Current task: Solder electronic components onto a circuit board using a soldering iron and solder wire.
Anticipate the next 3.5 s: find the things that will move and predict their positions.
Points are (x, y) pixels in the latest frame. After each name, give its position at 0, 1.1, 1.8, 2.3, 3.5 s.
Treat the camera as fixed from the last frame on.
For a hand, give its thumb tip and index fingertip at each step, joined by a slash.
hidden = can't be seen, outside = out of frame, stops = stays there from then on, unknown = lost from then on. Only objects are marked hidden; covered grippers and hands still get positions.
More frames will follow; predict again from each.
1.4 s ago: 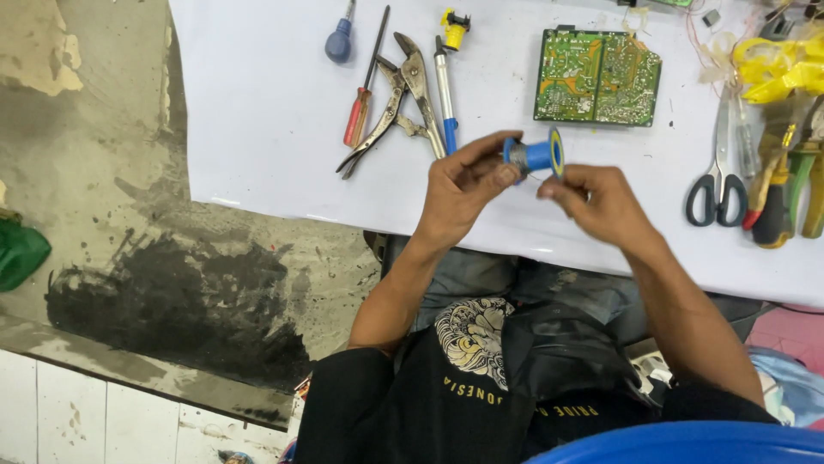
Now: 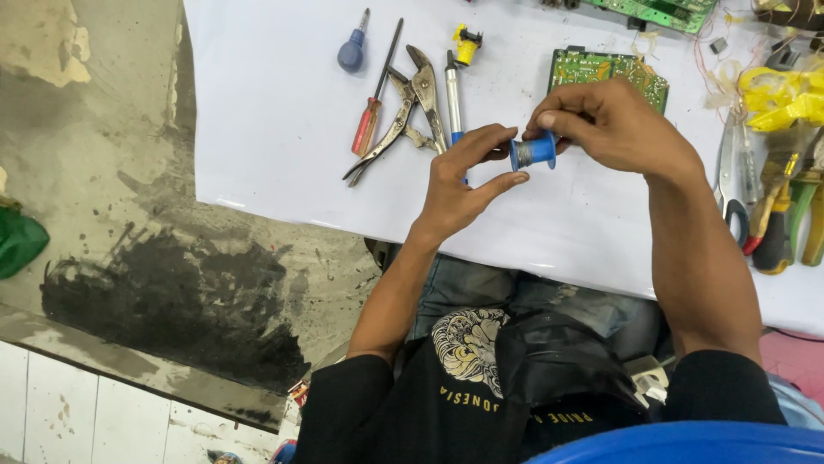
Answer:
blue solder wire spool: (533, 151) (477, 15) stops
small green circuit board: (608, 84) (608, 84) (582, 92) (582, 67) (571, 55)
left hand: (524, 178)/(515, 131) (530, 149)/(521, 120) (549, 81)/(530, 55) (545, 79)/(515, 41) (536, 71)/(516, 34)
right hand: (539, 116)/(531, 134) (550, 45)/outside (615, 106)/(625, 91) (608, 97)/(638, 68) (589, 88)/(631, 51)

